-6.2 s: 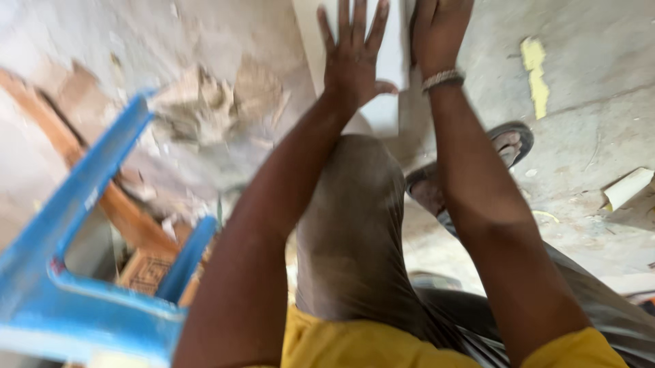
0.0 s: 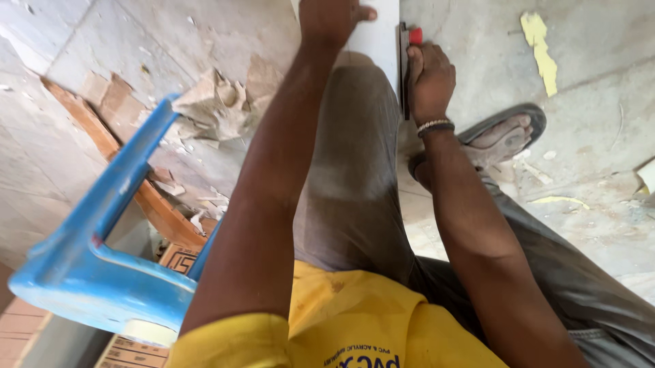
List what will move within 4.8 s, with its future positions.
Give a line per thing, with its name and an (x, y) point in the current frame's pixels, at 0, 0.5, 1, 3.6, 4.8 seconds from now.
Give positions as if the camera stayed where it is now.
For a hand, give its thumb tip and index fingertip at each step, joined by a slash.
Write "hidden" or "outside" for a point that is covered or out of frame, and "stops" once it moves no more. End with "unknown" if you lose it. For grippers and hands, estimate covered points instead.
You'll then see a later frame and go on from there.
metal hand plane with red knob: (407, 66) (412, 80) (410, 81) hidden outside
right hand: (412, 37)/(413, 46) (409, 37)/(412, 44) (413, 61)/(413, 58) unknown

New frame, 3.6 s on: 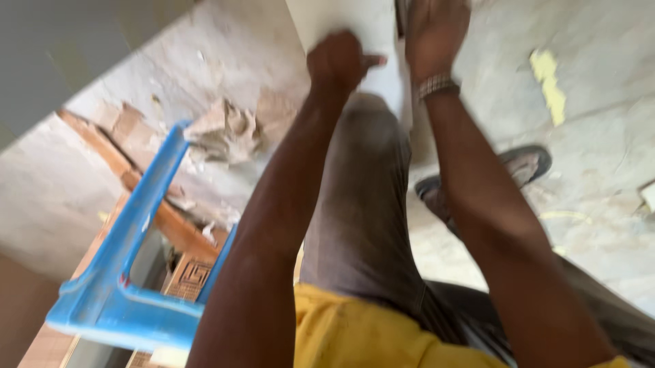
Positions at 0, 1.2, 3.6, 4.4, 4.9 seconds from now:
metal hand plane with red knob: hidden (409, 41) (408, 47) (434, 104) (434, 104)
small white laminate piece: (383, 74) (381, 76) (385, 73) (391, 53) (433, 86)
left hand: (390, 58)/(357, 62) (381, 56)/(355, 75) (386, 51)/(360, 66) (396, 31)/(364, 48) (353, 4)/(368, 18)

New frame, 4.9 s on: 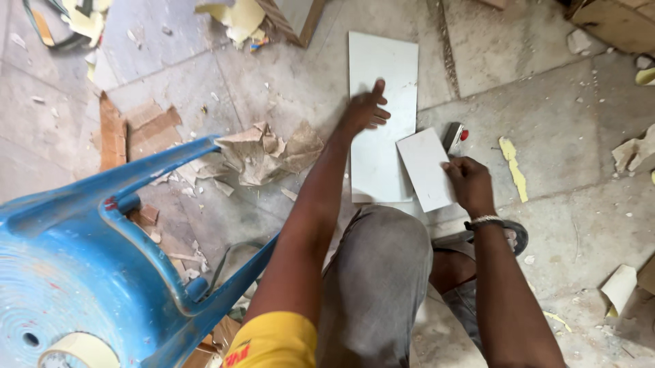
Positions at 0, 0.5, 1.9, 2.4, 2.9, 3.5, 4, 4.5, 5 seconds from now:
small white laminate piece: (427, 170) (428, 100) (286, 66) (269, 89) (263, 85) (272, 31) (264, 31) (264, 45) (267, 44)
left hand: (396, 72)/(394, 98) (391, 124)/(383, 127) (281, 101)/(247, 115) (280, 103)/(245, 114) (281, 95)/(246, 107) (270, 119)/(232, 130) (263, 122)/(227, 133) (274, 104)/(238, 116) (281, 93)/(246, 103)
right hand: (446, 163)/(450, 168) (463, 103)/(510, 87) (303, 41)/(316, 33) unknown

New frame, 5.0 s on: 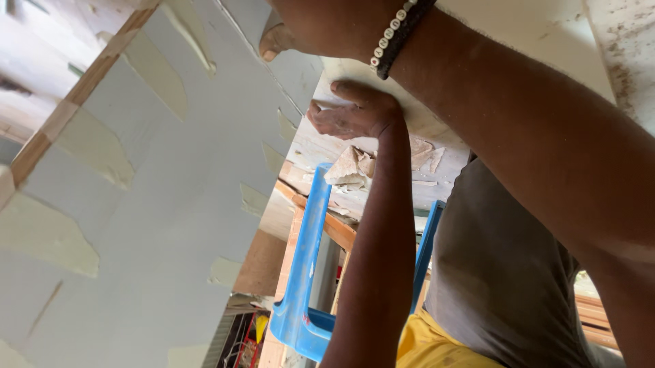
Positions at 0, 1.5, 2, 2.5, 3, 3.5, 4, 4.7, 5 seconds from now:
metal hand plane with red knob: outside outside outside outside outside outside (629, 106) (615, 87) (618, 93)
small white laminate piece: (268, 43) hidden (551, 76) (613, 55) (598, 22) (546, 69) (541, 62) (532, 50) (535, 31)
left hand: (331, 82)/(311, 103) (337, 66)/(307, 88) unknown

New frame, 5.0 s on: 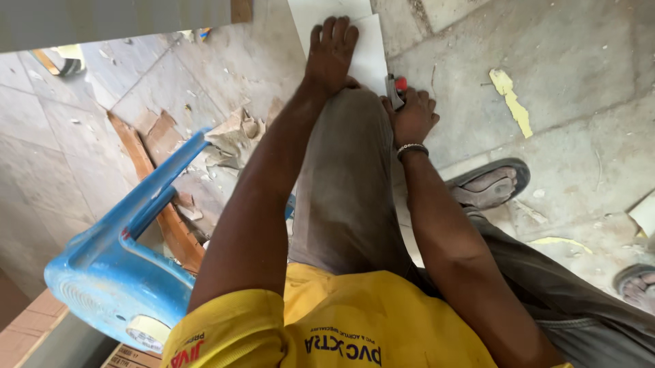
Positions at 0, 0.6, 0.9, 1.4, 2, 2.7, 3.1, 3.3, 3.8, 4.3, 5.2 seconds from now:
metal hand plane with red knob: (395, 98) (392, 99) (389, 87) (397, 109) (402, 119) (398, 131) (381, 43) (386, 80) (399, 121) stops
small white laminate piece: (366, 56) (368, 62) (366, 58) (362, 64) (372, 89) (376, 87) (376, 86) (375, 88) (375, 86) (375, 84) (375, 93)
left hand: (364, 88)/(358, 17) (370, 94)/(363, 45) (370, 83)/(365, 40) (374, 83)/(383, 23) (375, 116)/(376, 38) (375, 115)/(373, 69) (374, 119)/(378, 72) (376, 109)/(377, 63) unknown
right hand: (380, 98)/(403, 90) (410, 110)/(411, 113) (405, 96)/(406, 104) (406, 90)/(409, 87) (410, 105)/(410, 105) (414, 132)/(414, 136) (406, 42)/(410, 54) (411, 77)/(412, 83) (416, 117)/(415, 122) (411, 111)/(409, 113) (404, 100)/(406, 104)

